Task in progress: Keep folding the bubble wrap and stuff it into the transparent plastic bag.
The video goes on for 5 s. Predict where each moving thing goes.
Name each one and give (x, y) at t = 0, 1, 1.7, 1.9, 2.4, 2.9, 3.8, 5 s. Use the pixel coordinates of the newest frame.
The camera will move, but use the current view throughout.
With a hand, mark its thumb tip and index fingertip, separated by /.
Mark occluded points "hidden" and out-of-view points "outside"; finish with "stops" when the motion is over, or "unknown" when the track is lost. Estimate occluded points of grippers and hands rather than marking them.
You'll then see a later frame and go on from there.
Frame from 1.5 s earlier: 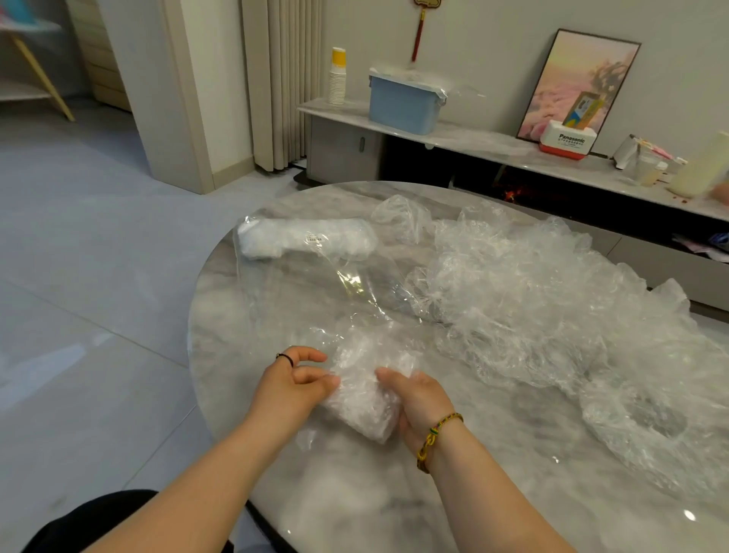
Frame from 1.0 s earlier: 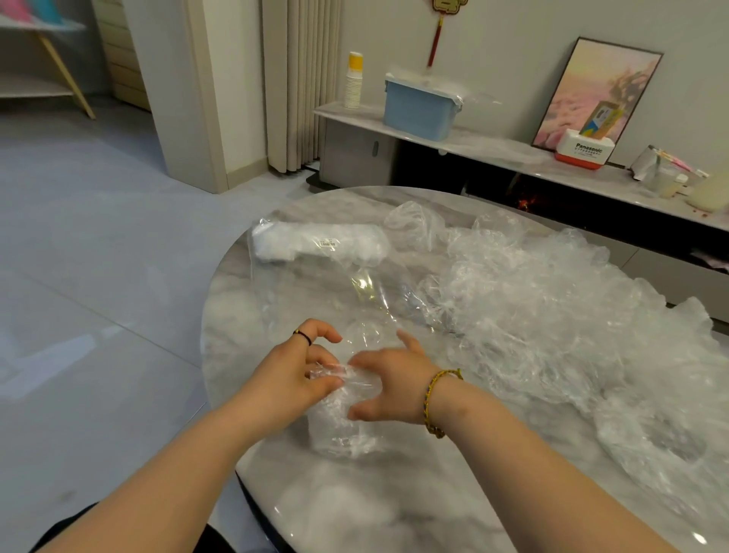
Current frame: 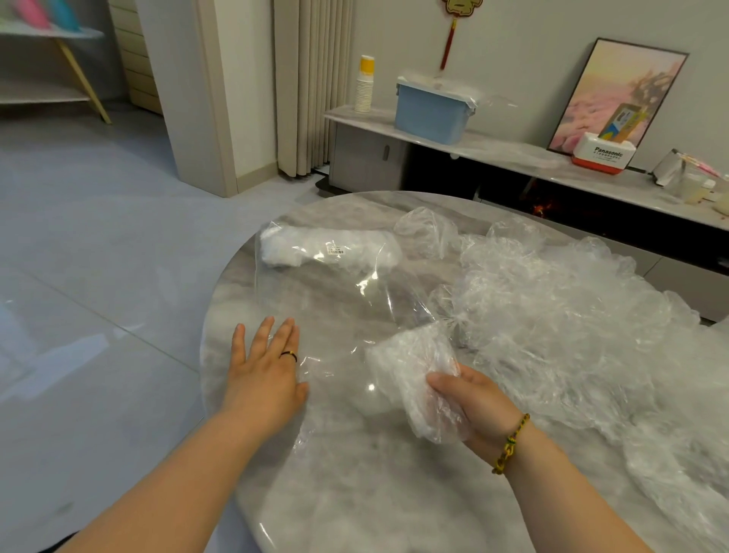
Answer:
transparent plastic bag: (336, 306) (383, 367) (354, 335) (347, 330) (354, 327) (367, 327) (356, 310) (354, 329)
clear crinkled plastic cover: (416, 380) (357, 330) (351, 291) (349, 284) (365, 276) hidden hidden hidden
clear crinkled plastic cover: hidden hidden hidden hidden hidden hidden (540, 362) (442, 507)
left hand: (311, 360)/(296, 306) (319, 448)/(354, 343) (276, 438)/(334, 335) (265, 434)/(336, 332) (262, 406)/(327, 317) (251, 356)/(264, 283) (290, 362)/(291, 324) outside
right hand: (419, 383)/(410, 379) (364, 325)/(366, 316) (355, 286)/(349, 273) (348, 275)/(353, 269) (361, 275)/(379, 266) (331, 333)/(335, 300) (531, 349)/(534, 340) outside

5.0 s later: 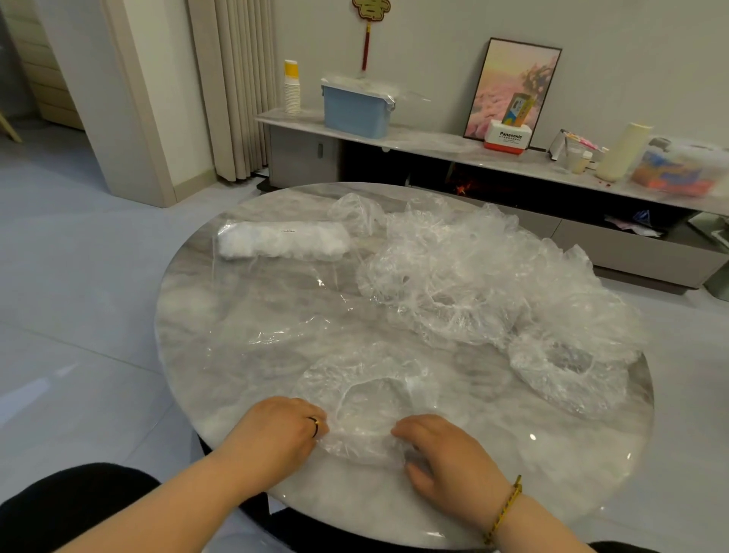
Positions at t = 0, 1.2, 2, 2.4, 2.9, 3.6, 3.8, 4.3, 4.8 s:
clear crinkled plastic cover: (367, 405) (382, 408) (383, 404) (369, 399) (366, 401) (367, 378) (376, 376) (370, 387) (373, 388)
left hand: (299, 470)/(311, 471) (363, 429)/(363, 410) (332, 429)/(348, 359) (330, 435)/(334, 361) (363, 468)/(359, 433) (324, 367)/(324, 364) (354, 380)/(370, 369) (366, 392)/(349, 407) (333, 393)/(346, 390)
right hand: (406, 465)/(388, 437) (460, 354)/(462, 354) (455, 362)/(460, 349) (410, 408)/(407, 356) (385, 460)/(376, 427) (406, 382)/(410, 382) (405, 383)/(411, 373) (372, 408)/(370, 413) (422, 389)/(403, 387)

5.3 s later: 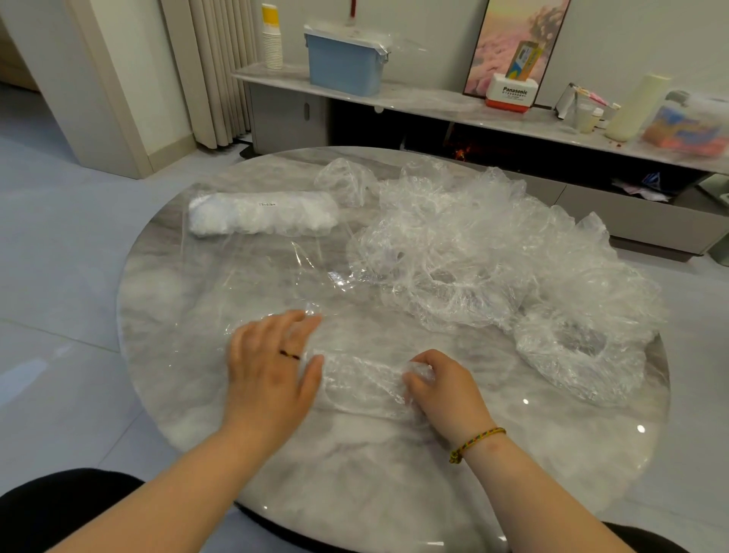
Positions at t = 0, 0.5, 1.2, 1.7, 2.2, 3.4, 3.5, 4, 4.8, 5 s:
clear crinkled plastic cover: (364, 383) (364, 387) (367, 386) (362, 403) (341, 389) (328, 410) (329, 399) (316, 367) (317, 367) (317, 361)
left hand: (322, 340)/(317, 314) (376, 418)/(371, 344) (386, 402)/(360, 342) (360, 392)/(348, 351) (353, 369)/(355, 381) (311, 442)/(332, 423) (321, 429)/(311, 433) (297, 363)/(277, 345) (306, 388)/(322, 322) (309, 384)/(322, 321)
right hand: (407, 371)/(404, 369) (417, 380)/(416, 329) (370, 384)/(377, 338) (414, 366)/(408, 368) (404, 322)/(423, 298) (378, 449)/(344, 422) (361, 469)/(347, 423) (341, 366)/(345, 393) (327, 371)/(322, 318) (330, 373)/(328, 317)

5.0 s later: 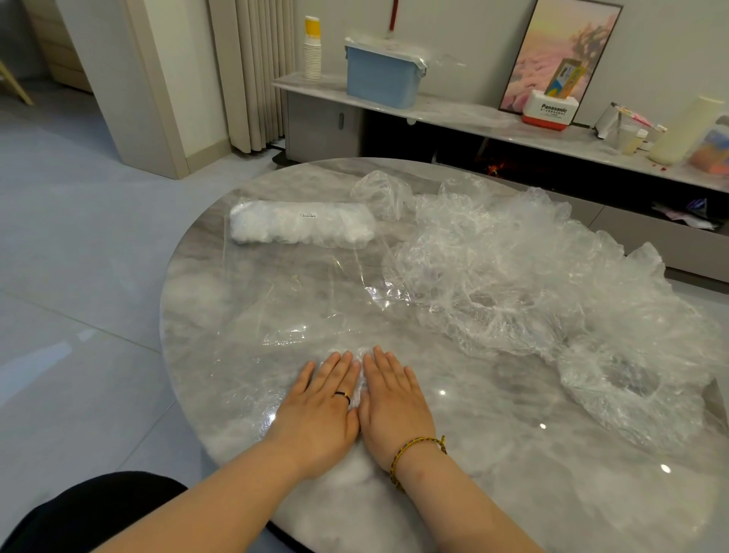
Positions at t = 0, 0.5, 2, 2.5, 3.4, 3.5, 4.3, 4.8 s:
transparent plastic bag: (301, 276) (301, 276) (301, 276) (301, 274) (301, 266) (305, 266) (335, 304) (325, 298)
clear crinkled plastic cover: (358, 382) (348, 391) (358, 401) (368, 365) (291, 310) (287, 299) (351, 256) (344, 249)
left hand: (353, 408)/(361, 339) (352, 368)/(324, 319) (339, 366)/(339, 359) (284, 326)/(284, 320) (263, 343)/(259, 265) (263, 340)/(257, 265) (251, 375)/(227, 286) (246, 370)/(269, 301)
right hand: (374, 397)/(366, 335) (363, 381)/(362, 341) (350, 363)/(356, 348) (364, 338)/(357, 338) (306, 297)/(296, 291) (302, 292)/(299, 272) (363, 241)/(363, 242) (349, 237)/(352, 230)

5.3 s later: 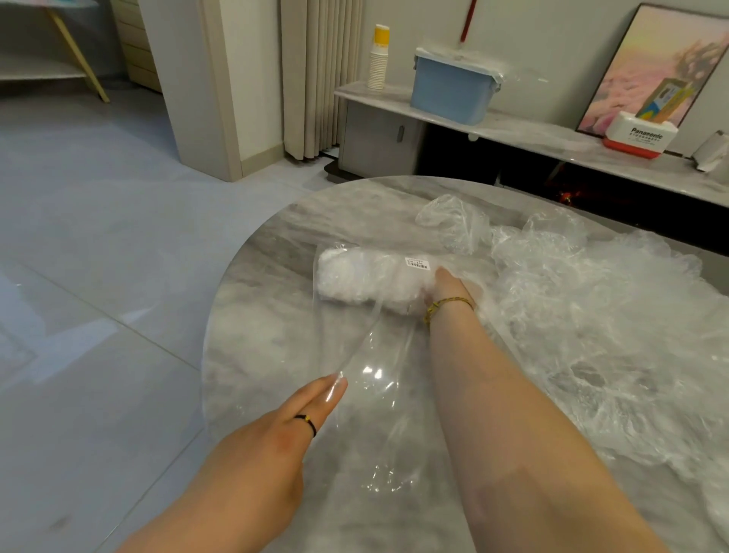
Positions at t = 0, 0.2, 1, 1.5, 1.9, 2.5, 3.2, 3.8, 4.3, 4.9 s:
transparent plastic bag: (390, 348) (392, 347) (404, 343) (294, 313) (297, 312) (333, 319) stops
clear crinkled plastic cover: hidden hidden hidden hidden (597, 395) (574, 444) (533, 474) outside outside (484, 501)
clear elastic-rimmed plastic cover: hidden hidden hidden hidden hidden hidden (652, 465) (601, 482) (558, 435) (635, 442)
left hand: (293, 451)/(343, 375) (298, 449)/(348, 372) (290, 410)/(308, 319) (283, 391)/(288, 318) (291, 401)/(299, 334) (295, 395)/(292, 370) outside/(489, 489) outside outside outside
right hand: (427, 274)/(427, 276) (429, 265)/(431, 266) (428, 319)/(453, 283) (477, 410)/(459, 402) (589, 416)/(575, 408) (573, 500)/(568, 489) (596, 480)/(578, 457) (549, 528)/(522, 508) (618, 446)/(621, 455) outside/(525, 517)

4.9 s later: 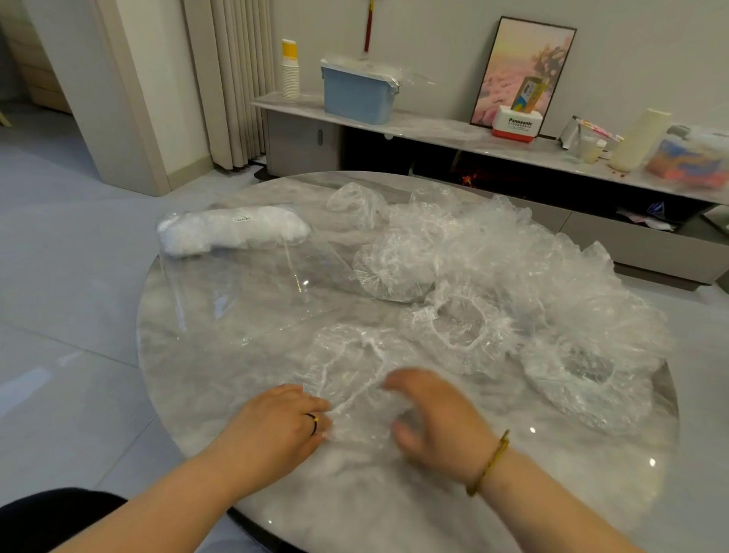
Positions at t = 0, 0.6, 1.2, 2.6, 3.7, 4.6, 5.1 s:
clear crinkled plastic cover: (353, 376) (356, 386) (348, 390) (356, 383) (357, 405) stops
left hand: (336, 405)/(325, 441) (324, 431)/(341, 413) (300, 370)/(299, 355) (362, 429)/(352, 411) (327, 348)/(330, 334) (366, 403)/(352, 367) (366, 419)/(355, 359)
right hand: (389, 417)/(377, 378) (413, 433)/(403, 425) (402, 395)/(400, 387) (386, 388)/(380, 393) (396, 390)/(397, 396) (371, 398)/(368, 411) (356, 407)/(368, 383)

